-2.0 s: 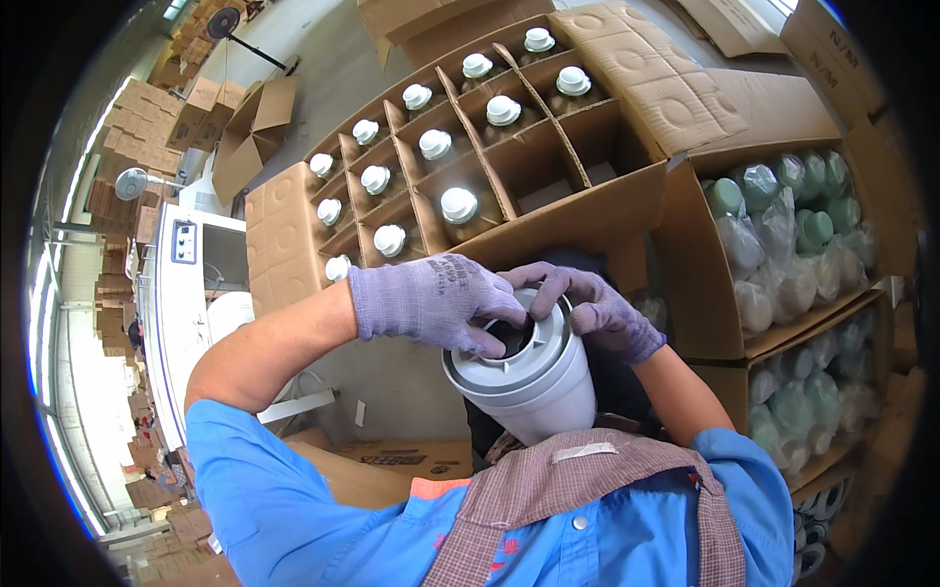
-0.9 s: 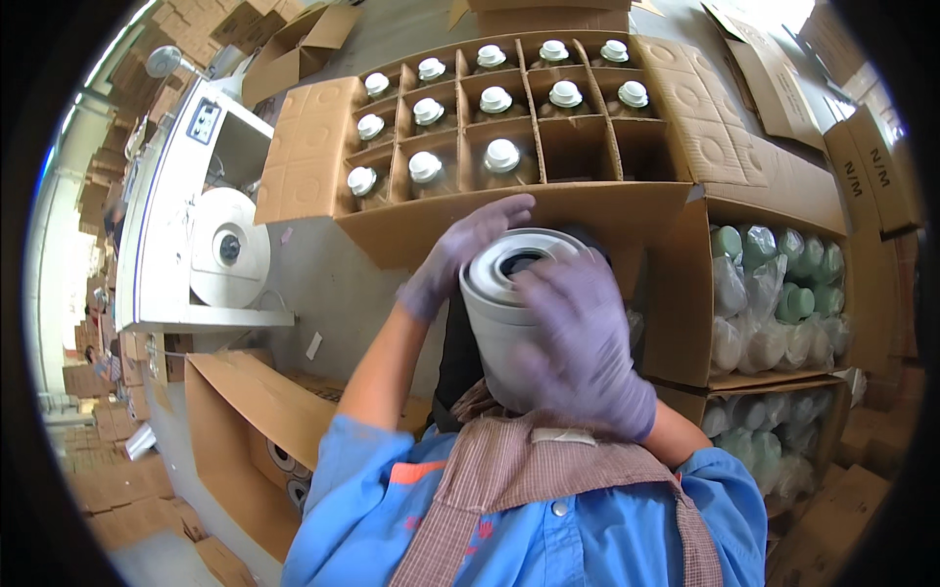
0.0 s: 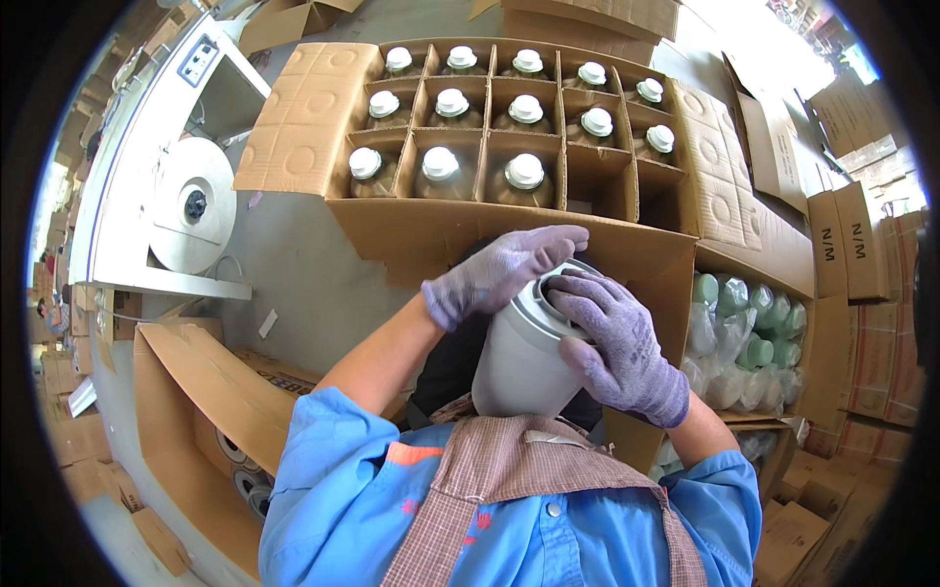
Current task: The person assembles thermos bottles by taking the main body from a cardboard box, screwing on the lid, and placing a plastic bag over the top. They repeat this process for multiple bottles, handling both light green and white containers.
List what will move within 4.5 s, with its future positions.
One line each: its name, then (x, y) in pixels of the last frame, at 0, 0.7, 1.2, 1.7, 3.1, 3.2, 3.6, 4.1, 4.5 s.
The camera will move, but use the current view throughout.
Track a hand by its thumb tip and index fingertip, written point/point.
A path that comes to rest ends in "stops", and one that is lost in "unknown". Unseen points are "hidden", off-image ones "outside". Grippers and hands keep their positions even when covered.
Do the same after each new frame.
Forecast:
white-gray thermos with handle: (532, 349) (581, 394) (550, 377) (529, 382) (540, 387) (531, 380) (514, 367) (503, 367) (526, 368)
gray thermos cup cap: hidden hidden (476, 288) (552, 237) (543, 274) (530, 260) (506, 252) (498, 249) (521, 261)
clear plastic bag: hidden hidden (767, 489) (767, 489) (767, 489) (767, 489) (749, 477) (742, 478) (760, 430)
left hand: (564, 247)/(582, 239) (549, 363)/(558, 334) (438, 302)/(435, 274) (464, 262)/(471, 245) (541, 225)/(555, 229) (515, 216)/(530, 221) (499, 235)/(496, 213) (484, 232)/(479, 212) (508, 239)/(506, 217)
right hand: (563, 349)/(557, 304) (628, 443)/(663, 396) (604, 458)/(620, 429) (602, 452)/(617, 424) (635, 423)/(631, 411) (697, 419)/(698, 413) (730, 473)/(734, 483) (728, 474)/(727, 480) (746, 447)/(744, 446)

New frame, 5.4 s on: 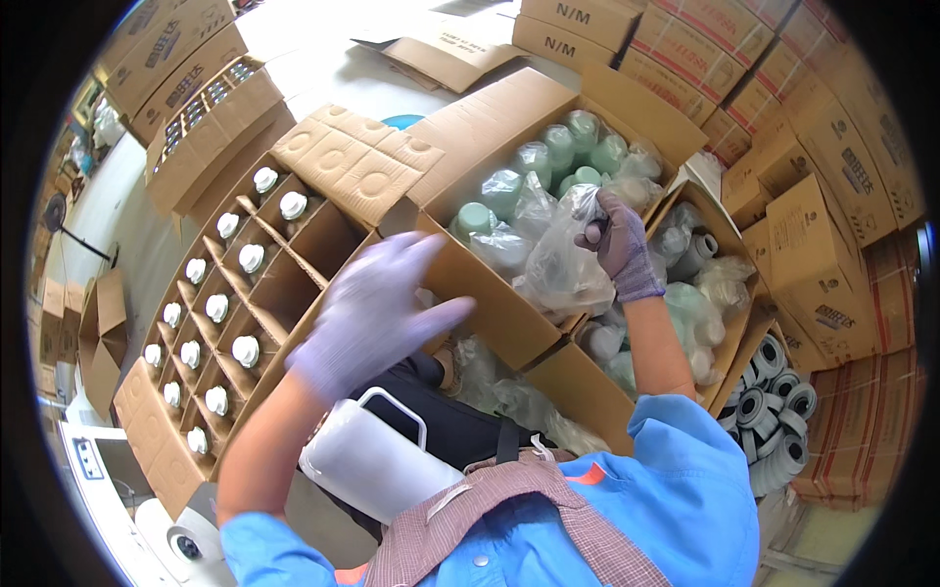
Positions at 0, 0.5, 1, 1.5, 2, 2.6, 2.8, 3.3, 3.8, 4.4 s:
white-gray thermos with handle: (374, 464) (374, 464) (374, 464) (374, 464) (374, 464) (382, 456) (367, 464) (561, 215) (536, 192) (558, 198)
gray thermos cup cap: (304, 406) (313, 400) (313, 400) (313, 400) (313, 400) (315, 407) (295, 427) (613, 149) (534, 163) (556, 187)
clear plastic bag: (567, 257) (492, 228) (206, 253) (193, 379) (259, 407) (356, 450) (349, 456) (579, 180) (538, 176) (558, 188)
gray thermos cup cap: (546, 283) (534, 278) (521, 272) stops
left hand: (452, 308)/(428, 240) (446, 212)/(458, 188) (245, 296)/(209, 267) (214, 397)/(218, 377) (290, 447)/(278, 438) (416, 545)/(411, 540) (424, 559)/(420, 553) (399, 465)/(399, 448) (336, 288)/(308, 258) (353, 305)/(340, 294)
right hand: (603, 194)/(587, 198) (589, 172)/(596, 152) (270, 210)/(256, 225) (265, 274)/(264, 270) (367, 340)/(375, 349) (460, 456)/(464, 446) (391, 408)/(383, 389) (612, 251)/(603, 242) (567, 212)/(559, 200) (575, 222)/(580, 217)

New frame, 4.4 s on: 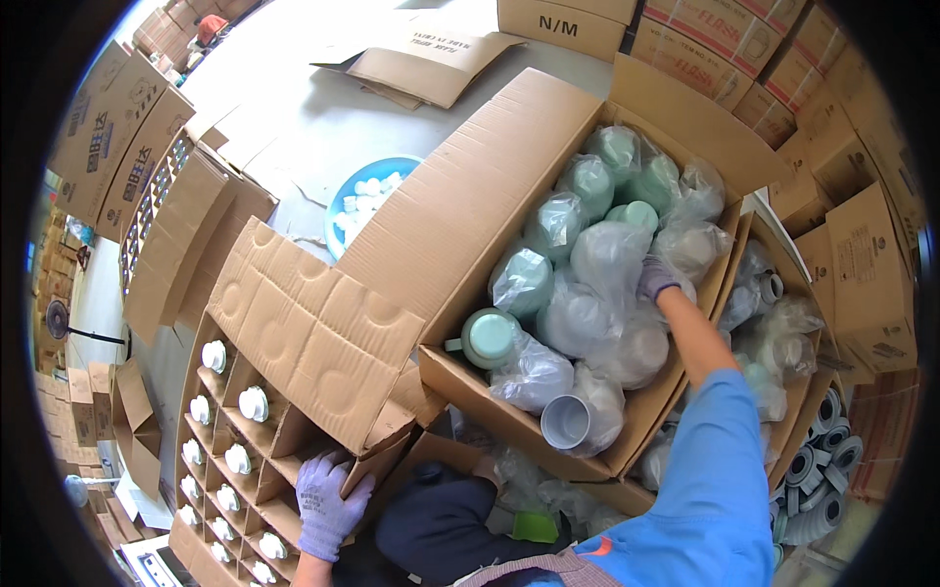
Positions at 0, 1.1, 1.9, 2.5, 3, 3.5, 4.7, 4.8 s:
gray thermos cup cap: (567, 423) (567, 423) (567, 423) (660, 255) (601, 247) (608, 240) (740, 282) (758, 308)
light green thermos body: (630, 225) (637, 224) (370, 582) outside outside outside outside outside
light green thermos cup cap: (639, 217) (648, 215) outside outside hidden hidden hidden hidden
left hand: (372, 481)/(354, 468) (378, 494)/(359, 482) (291, 579)/(295, 534) outside outside outside outside outside
right hand: (629, 280)/(633, 268) (666, 238)/(666, 218) (481, 578)/(460, 566) (674, 258)/(679, 250) (595, 263)/(596, 247) (611, 259)/(624, 218) (753, 285)/(757, 288) (776, 302)/(775, 311)

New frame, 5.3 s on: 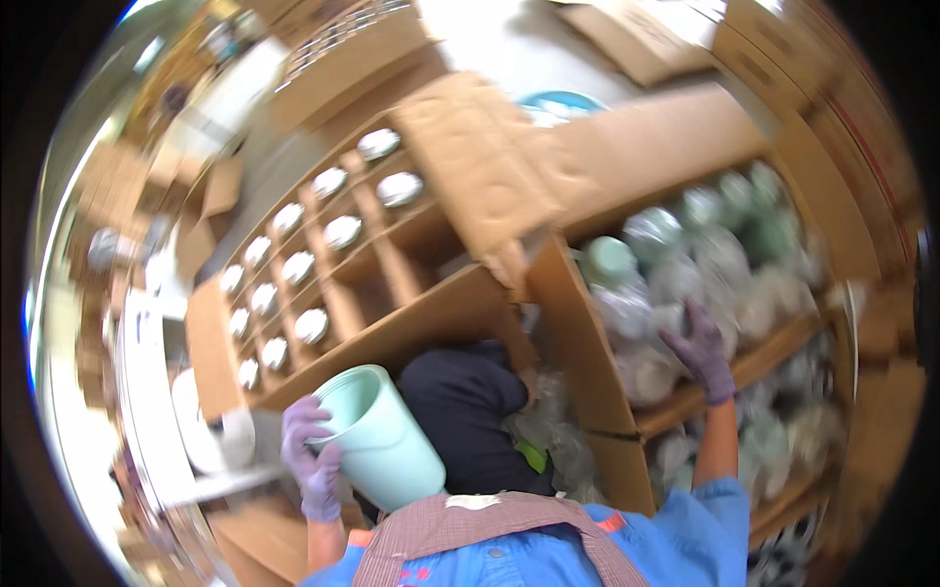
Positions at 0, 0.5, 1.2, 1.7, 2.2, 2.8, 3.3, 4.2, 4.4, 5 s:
light green thermos body: (379, 437) (330, 443) (310, 473) (331, 487) (474, 472) (494, 466) (544, 429) (554, 416) (552, 406) (483, 454)
light green thermos cup cap: hidden hidden hidden (378, 531) (423, 499) (396, 514) (355, 514) (376, 530) (377, 531) (387, 509)
silver glass liner with white stopper: (314, 332) (328, 329) (259, 364) (331, 406) hidden hidden hidden (521, 418) (523, 406) hidden
left hand: (342, 442)/(328, 434) (338, 456)/(325, 415) (258, 352)/(298, 315) (302, 411)/(332, 358) (404, 543)/(373, 480) (396, 520)/(388, 487) (338, 505)/(361, 491) (377, 534)/(360, 476) (379, 538)/(360, 475) (384, 502)/(372, 478)
right hand: (667, 332)/(690, 300) (344, 328)/(321, 296) (320, 412)/(263, 397) (341, 425)/(338, 358) (582, 442)/(578, 390) (611, 427)/(609, 392) (604, 434)/(598, 400) (578, 400)/(572, 377) (566, 388)/(562, 367) (542, 381)/(541, 363)

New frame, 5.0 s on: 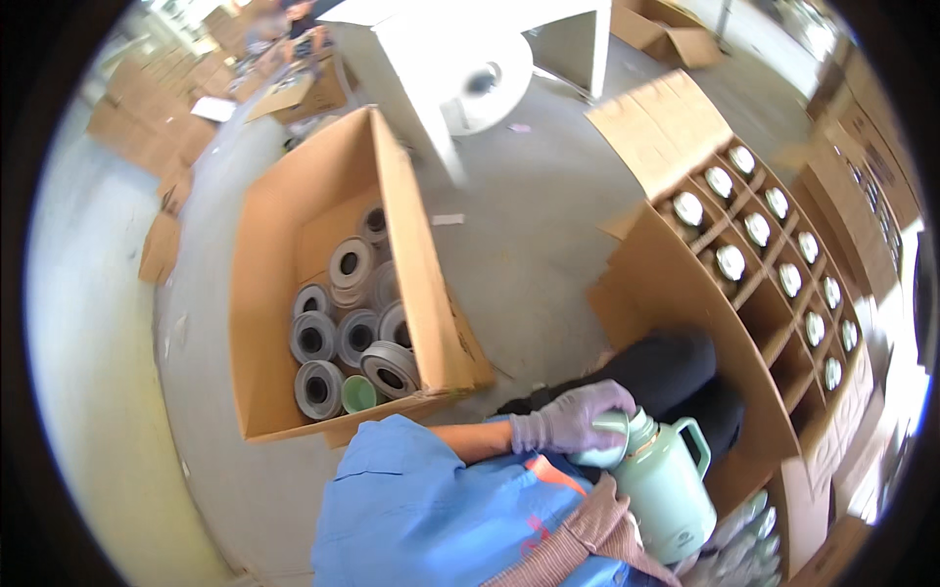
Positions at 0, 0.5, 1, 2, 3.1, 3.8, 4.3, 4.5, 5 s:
light green thermos body: (664, 492) (664, 503) (674, 459) (701, 464) (698, 452) stops
light green thermos cup cap: (602, 439) (610, 454) (607, 480) (628, 502) hidden hidden hidden hidden hidden
light green threaded base with black plug: hidden hidden outside outside (820, 358) (827, 355) (813, 352) (799, 357) (800, 359)
left hand: (620, 439)/(633, 411) (628, 434)/(634, 432) (724, 309)/(733, 303) (766, 382)/(780, 354) (815, 392)/(830, 341) (804, 385)/(816, 329) (801, 361)/(807, 322) (796, 332)/(795, 320) (792, 352)/(794, 331)
right hand: (684, 486)/(687, 473) (689, 537)/(704, 520) (766, 403)/(768, 412) outside (810, 380)/(837, 372) (809, 371)/(836, 359) (793, 374)/(827, 354) (781, 395)/(796, 356) (781, 388)/(808, 356)

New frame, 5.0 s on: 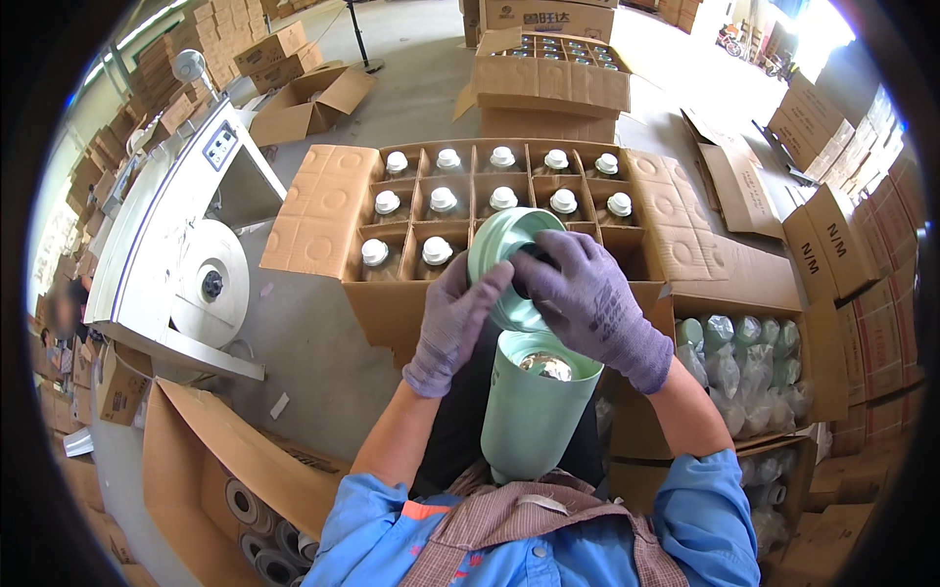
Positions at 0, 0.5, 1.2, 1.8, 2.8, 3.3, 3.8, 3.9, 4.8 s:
light green threaded base with black plug: (519, 267) (516, 261) (514, 256) (503, 251) (511, 254) (506, 255) (504, 254) (503, 254) (559, 226)
left hand: (504, 272)/(504, 249) (488, 263)/(495, 243) (502, 274)/(492, 239) (506, 287)/(481, 240) (494, 285)/(474, 239) (499, 279)/(480, 240) (488, 269)/(479, 242) (497, 276)/(485, 242) (522, 297)/(512, 223)
right hand: (539, 297)/(526, 255) (544, 295)/(536, 240) (540, 293)/(555, 226) (532, 291)/(542, 221) (537, 297)/(532, 221) (526, 292)/(533, 218) (525, 304)/(526, 221) (520, 302)/(539, 215) (541, 276)/(557, 219)

